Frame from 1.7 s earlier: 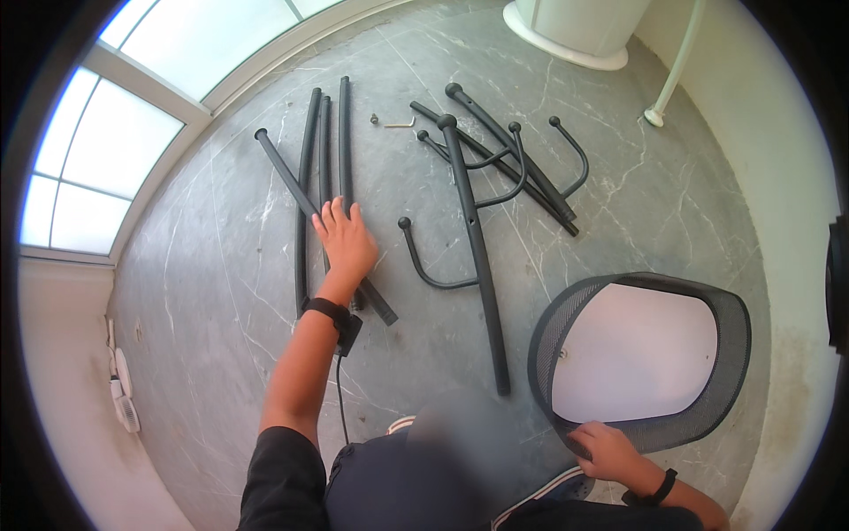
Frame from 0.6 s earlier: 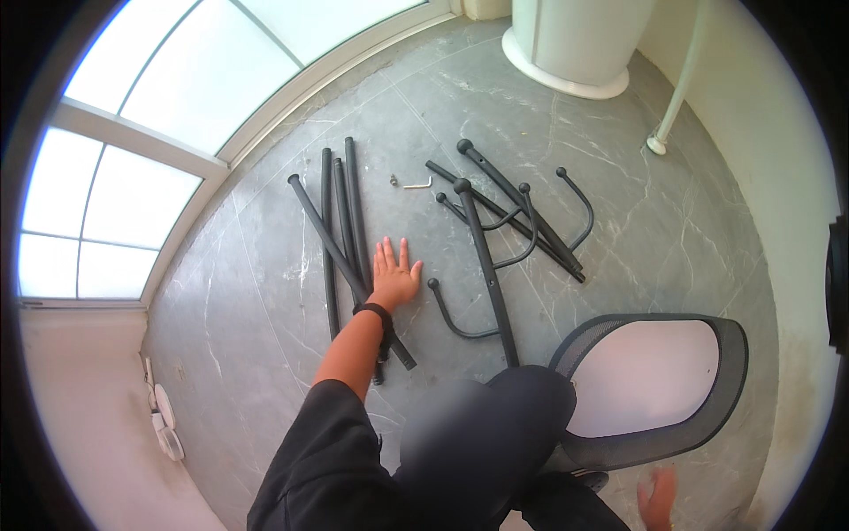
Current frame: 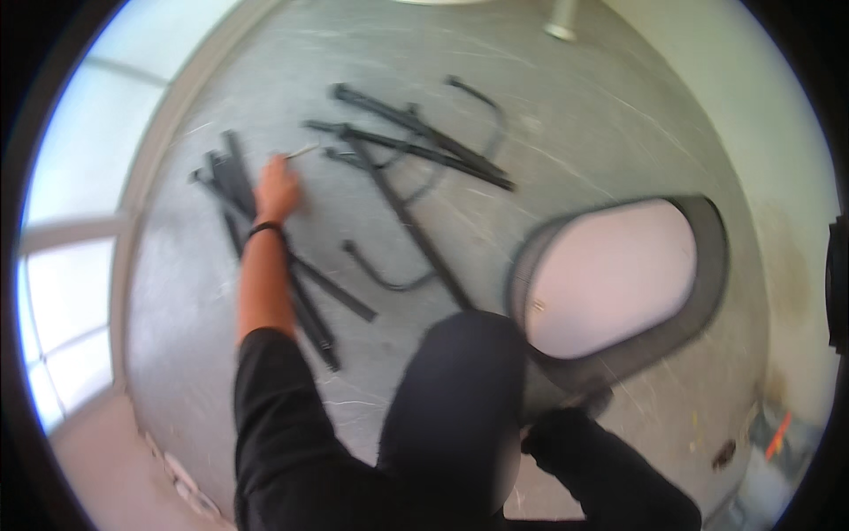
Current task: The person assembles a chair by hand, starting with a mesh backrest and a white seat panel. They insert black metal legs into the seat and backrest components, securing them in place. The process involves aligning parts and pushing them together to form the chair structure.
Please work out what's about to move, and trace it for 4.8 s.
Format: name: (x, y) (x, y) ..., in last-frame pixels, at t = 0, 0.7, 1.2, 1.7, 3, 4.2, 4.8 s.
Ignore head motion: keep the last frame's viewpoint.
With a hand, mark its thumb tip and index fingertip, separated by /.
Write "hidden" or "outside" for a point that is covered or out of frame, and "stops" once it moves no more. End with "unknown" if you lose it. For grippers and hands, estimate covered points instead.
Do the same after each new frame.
oval black mesh basket with white panel: (614, 285) (614, 285) (607, 278) (595, 258) (599, 304) (583, 333) (583, 333)
black metal pole with flanged end: (287, 256) (287, 256) (287, 256) (287, 256) (305, 209) (433, 252) (625, 257)
small metal bolt: (313, 179) (391, 215) (461, 319) (493, 295) hidden hidden hidden
left hand: (285, 176)/(275, 162) (369, 212)/(370, 203) (446, 300)/(460, 290) (470, 280)/(481, 273) (367, 264)/(359, 269) (362, 254)/(391, 233) (453, 300)/(482, 267)
right hand: (606, 456)/(610, 448) (660, 375)/(662, 366) (669, 325)/(672, 316) (677, 278)/(676, 267) (610, 356)/(600, 329) (681, 300)/(677, 277) (764, 262)/(741, 231)

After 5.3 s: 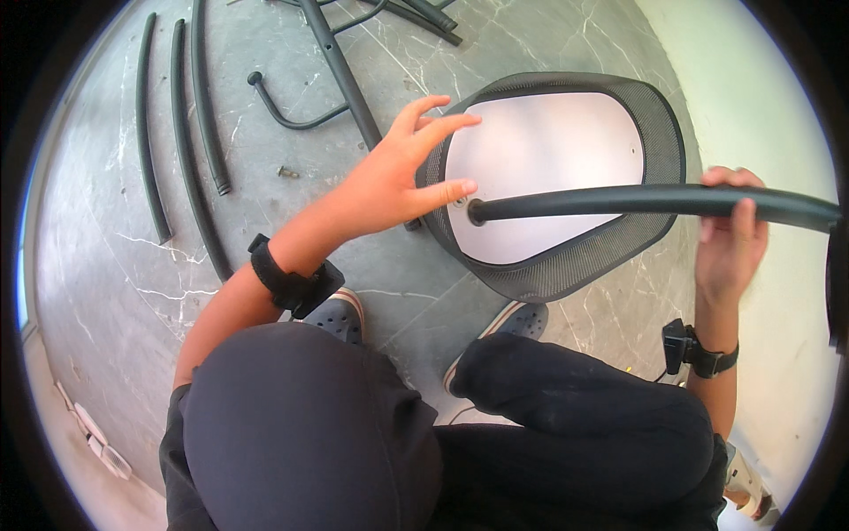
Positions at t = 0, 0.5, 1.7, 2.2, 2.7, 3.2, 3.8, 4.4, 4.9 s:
black metal pole with flanged end: (677, 199) (668, 192) (675, 236) (682, 260) (683, 252) (691, 303) (695, 306) (701, 270) (706, 269)
left hand: (457, 179)/(475, 121) (463, 179)/(486, 141) (490, 181)/(511, 170) (529, 230)/(552, 201) (529, 223)/(541, 194) (527, 237)/(534, 210) (520, 237)/(526, 213) (518, 237)/(535, 200) (531, 230)/(551, 198)
right hand: (747, 205)/(732, 172) (695, 195)/(691, 163) (645, 266)/(667, 213) (614, 285)/(643, 227) (609, 264)/(631, 226) (574, 277)/(588, 234) (566, 258)/(577, 216) (559, 247)/(573, 207) (571, 254)/(585, 200)

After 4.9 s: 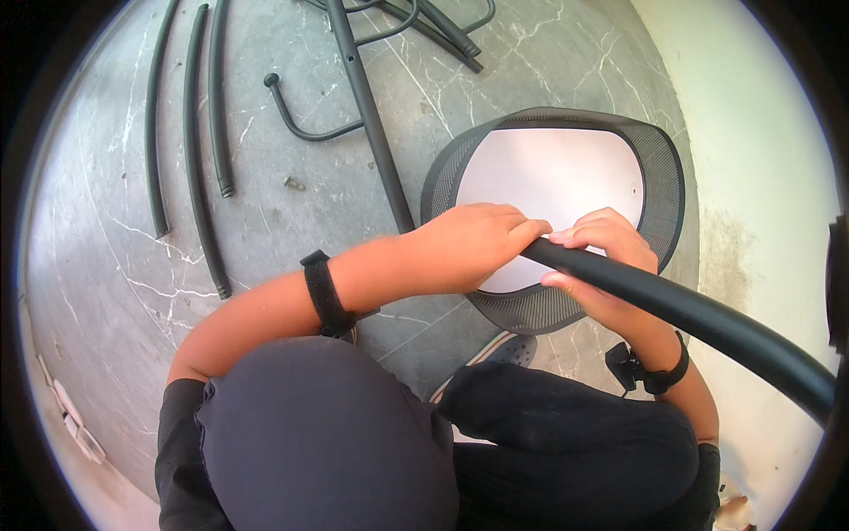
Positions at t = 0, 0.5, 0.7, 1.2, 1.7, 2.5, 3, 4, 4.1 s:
right hand: (550, 284)/(566, 237) (547, 282)/(560, 238) (548, 269)/(553, 238) (548, 272)/(558, 240) (542, 278)/(552, 241) (537, 287)/(551, 247) (543, 272)/(554, 237) stops

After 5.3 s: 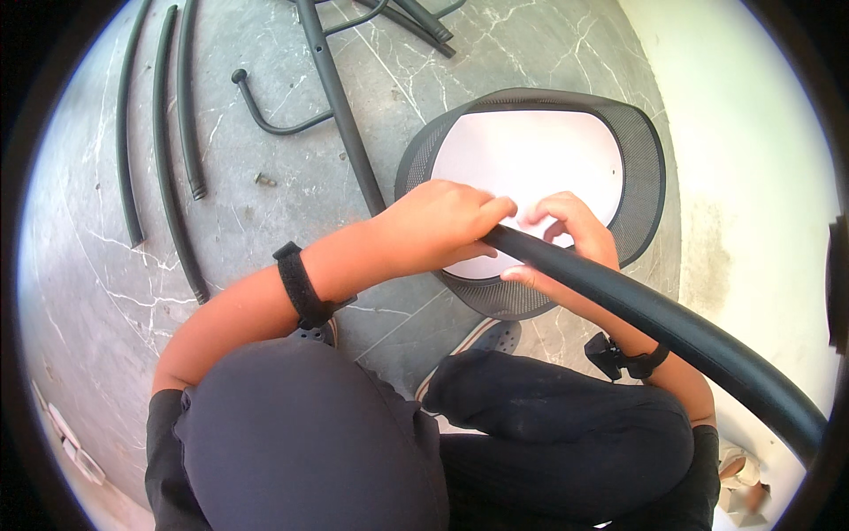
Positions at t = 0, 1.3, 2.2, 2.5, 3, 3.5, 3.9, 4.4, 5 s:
black metal pole with flanged end: (650, 312) (661, 283) (679, 299) (675, 312) (678, 306) (676, 305) (673, 290) (670, 296) (661, 292)

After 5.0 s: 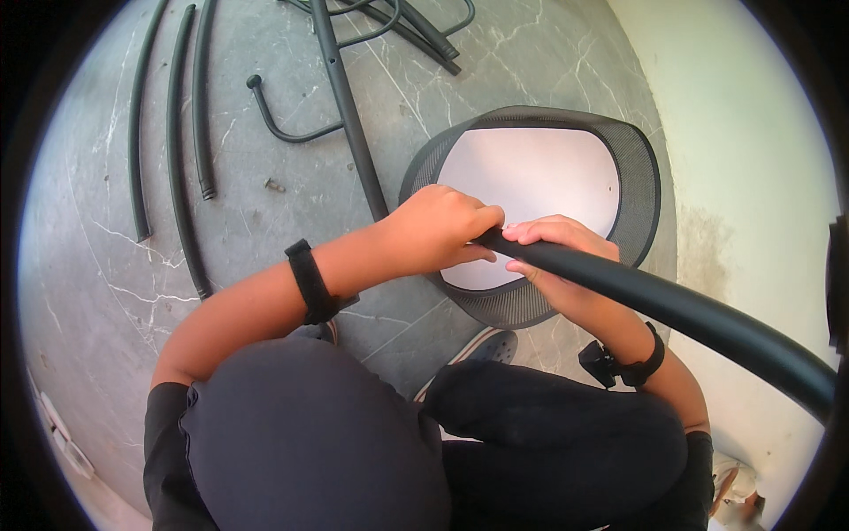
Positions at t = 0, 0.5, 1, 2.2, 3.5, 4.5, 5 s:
oval black mesh basket with white panel: (529, 208) (529, 208) (529, 208) (529, 208) (541, 212) (551, 183) (554, 182)
black metal pole with flanged end: (653, 297) (654, 305) (656, 312) (658, 315) (635, 286) (664, 183) (667, 184)
black metal tube with threaded end: (200, 88) (200, 88) (200, 88) (200, 88) (200, 88) (200, 88) (180, 57)
left hand: (488, 255)/(488, 230) (486, 256)/(486, 236) (474, 251)/(486, 238) (480, 260)/(485, 246) (449, 257)/(461, 209) (233, 194)/(226, 172) (199, 188)/(185, 171)
right hand: (511, 265)/(519, 237) (517, 274)/(520, 244) (516, 281)/(526, 247) (522, 291)/(542, 250) (547, 321)/(534, 307) (542, 289)/(542, 280) (531, 286)/(521, 275)

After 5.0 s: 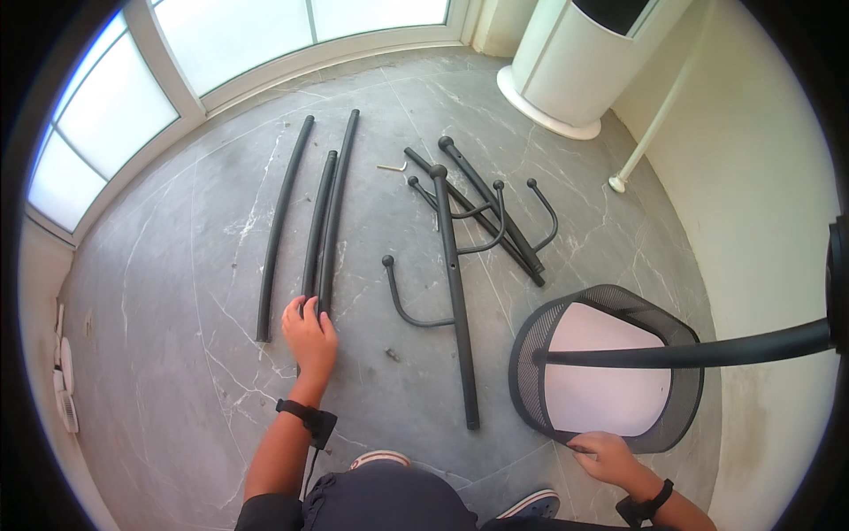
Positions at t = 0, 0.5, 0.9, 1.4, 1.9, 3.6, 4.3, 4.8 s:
oval black mesh basket with white panel: (608, 369) (608, 371) (612, 385) (609, 397) (609, 391) (591, 383) (588, 391) (601, 388)
black metal pole with flanged end: (696, 356) (699, 354) (684, 359) (672, 363) (663, 362) (672, 286) (611, 179) (611, 188)
small metal bolt: (393, 354) (393, 354) (393, 354) (398, 350) (404, 345) (476, 415) (497, 445) (510, 462)
black metal tube with threaded end: (336, 203) (336, 203) (360, 207) (384, 220) stops
left hand: (321, 317)/(313, 298) (336, 321)/(331, 297) (373, 329)/(368, 305) (425, 375)/(431, 357) (411, 351)/(413, 333) (460, 410)/(466, 408) (475, 403)/(484, 400) (489, 449)/(493, 446)
right hand: (579, 455)/(573, 446) (577, 457)/(572, 446) (582, 461)/(581, 448) (581, 470)/(581, 456) (579, 465)/(576, 453) (606, 468)/(608, 462) (558, 470)/(565, 472) (535, 454)/(541, 440)

